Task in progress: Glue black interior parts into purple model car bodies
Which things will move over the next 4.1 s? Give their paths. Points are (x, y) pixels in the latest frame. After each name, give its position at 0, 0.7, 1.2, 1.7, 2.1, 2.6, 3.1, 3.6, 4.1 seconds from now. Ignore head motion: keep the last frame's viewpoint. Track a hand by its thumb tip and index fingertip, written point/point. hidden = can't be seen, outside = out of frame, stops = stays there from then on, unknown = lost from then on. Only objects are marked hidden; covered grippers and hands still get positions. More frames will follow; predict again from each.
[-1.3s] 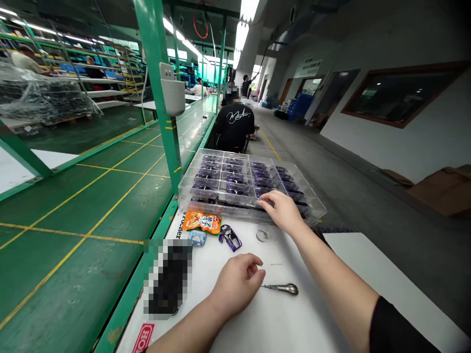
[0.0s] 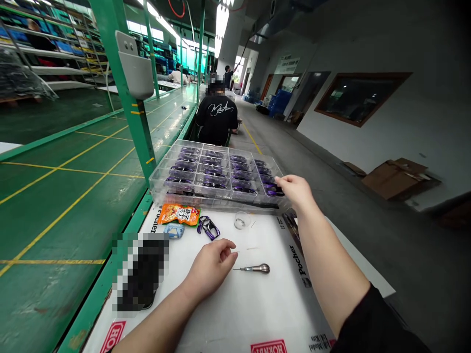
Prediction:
purple model car body: (274, 190) (244, 246) (243, 244) (239, 246) stops
left hand: (237, 255)/(237, 252) (250, 260)/(247, 245) (243, 254)/(248, 241) (245, 256)/(245, 249) (250, 263)/(245, 255) (252, 262)/(243, 249) (239, 247)/(255, 258) (241, 245)/(241, 244) (237, 247)/(238, 242)
right hand: (272, 173)/(278, 185) (249, 236)/(246, 247) (264, 229)/(259, 230) (248, 237)/(245, 236) (251, 237)/(250, 246) (248, 235)/(248, 243) (252, 235)/(248, 234) (248, 243)/(247, 232) (246, 245)/(247, 239)

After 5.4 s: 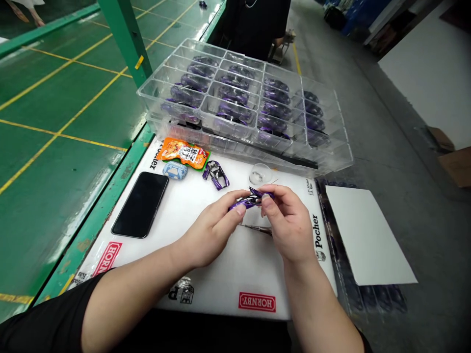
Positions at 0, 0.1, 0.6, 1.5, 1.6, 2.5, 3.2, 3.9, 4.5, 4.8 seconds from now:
left hand: (246, 206)/(251, 196) (243, 201)/(245, 191) (247, 213)/(242, 187) (263, 226)/(253, 194) (264, 228)/(253, 194) (263, 219)/(253, 197) (257, 219)/(244, 189) (253, 214)/(245, 188) (254, 213)/(245, 189) (248, 215)/(243, 187)
right hand: (260, 197)/(259, 190) (260, 197)/(264, 181) (251, 200)/(248, 206) (249, 200)/(247, 211) (249, 201)/(247, 213) (249, 200)/(248, 208) (248, 200)/(249, 209) (268, 189)/(256, 205) (262, 194)/(259, 212) (264, 192)/(255, 204)

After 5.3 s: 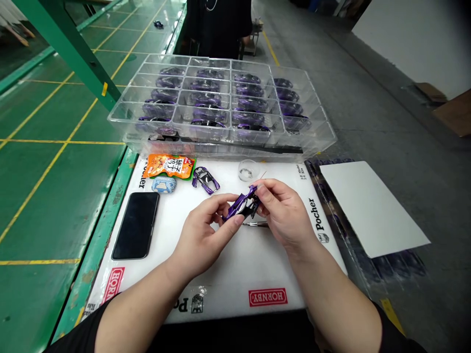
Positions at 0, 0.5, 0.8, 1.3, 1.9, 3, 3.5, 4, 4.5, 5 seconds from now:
purple model car body: (243, 205) (244, 204) (243, 205) (250, 213) (239, 204) (235, 203) (238, 206) (222, 201) (218, 194) (224, 197)
left hand: (241, 217)/(238, 199) (242, 219)/(241, 199) (244, 221)/(238, 203) (240, 212)/(249, 217) (248, 221)/(237, 200) (243, 209)/(233, 200) (237, 205)/(241, 211) (231, 206)/(239, 202) (234, 207)/(224, 198) (243, 212)/(231, 201)
right hand: (257, 185)/(250, 188) (256, 185)/(250, 187) (255, 185)/(249, 188) (274, 190)/(260, 194) (239, 206)/(239, 174) (241, 207)/(240, 208) (254, 198)/(244, 203) (251, 198)/(241, 201) (231, 212)/(233, 202) (233, 214)/(231, 200)

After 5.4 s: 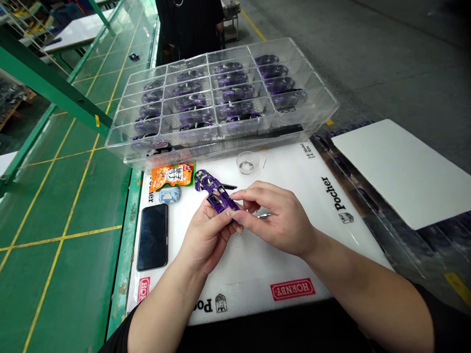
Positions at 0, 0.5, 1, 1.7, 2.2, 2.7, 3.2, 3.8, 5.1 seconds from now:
purple model car body: (220, 196) (219, 197) (220, 203) (242, 205) (246, 207) (248, 207) (245, 204) (244, 205) (244, 209)
thin wooden glue toothpick: (264, 163) (264, 163) (264, 163) (264, 163) (264, 163) (264, 163) (264, 163) (264, 163) (269, 153)
left hand: (243, 209)/(233, 203) (241, 209)/(229, 201) (241, 210)/(226, 202) (249, 209)/(246, 209) (252, 212)/(252, 210) (255, 218)/(248, 212) (258, 224)/(245, 211) (259, 223)/(244, 207) (247, 208)/(247, 207)
right hand: (233, 214)/(230, 202) (233, 215)/(227, 201) (234, 216)/(229, 203) (274, 152)/(274, 152) (262, 161)/(262, 160) (253, 187)/(247, 171) (240, 212)/(228, 192) (248, 191)/(245, 170) (277, 150)/(276, 154)

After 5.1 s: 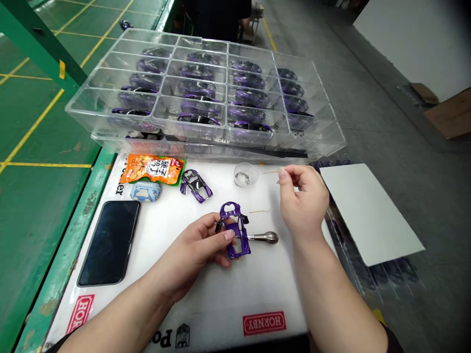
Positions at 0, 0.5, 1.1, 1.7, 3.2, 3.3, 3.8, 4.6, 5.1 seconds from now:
thin wooden glue toothpick: (272, 173) (252, 177) (250, 179) (251, 178) (250, 203) (249, 203) stops
right hand: (282, 172)/(279, 176) (260, 176)/(258, 178) (255, 176)/(253, 178) (259, 176)/(257, 179) (261, 197)/(262, 200) (260, 198)/(261, 201) (257, 198)/(257, 202) stops

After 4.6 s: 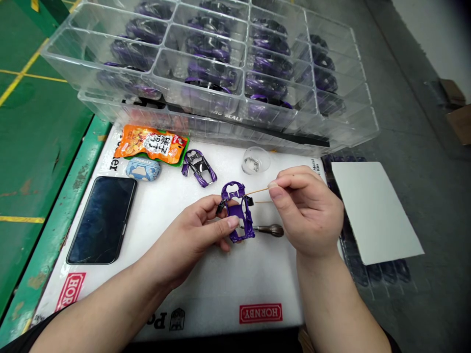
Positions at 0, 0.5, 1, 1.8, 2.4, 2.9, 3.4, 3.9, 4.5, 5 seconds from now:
thin wooden glue toothpick: (257, 191) (257, 192) (257, 191) (268, 181) (261, 163) stops
right hand: (270, 186)/(271, 190) (271, 187)/(271, 189) (272, 186)/(271, 189) (282, 178)/(283, 182) (269, 162)/(266, 165) (275, 160)/(271, 163) stops

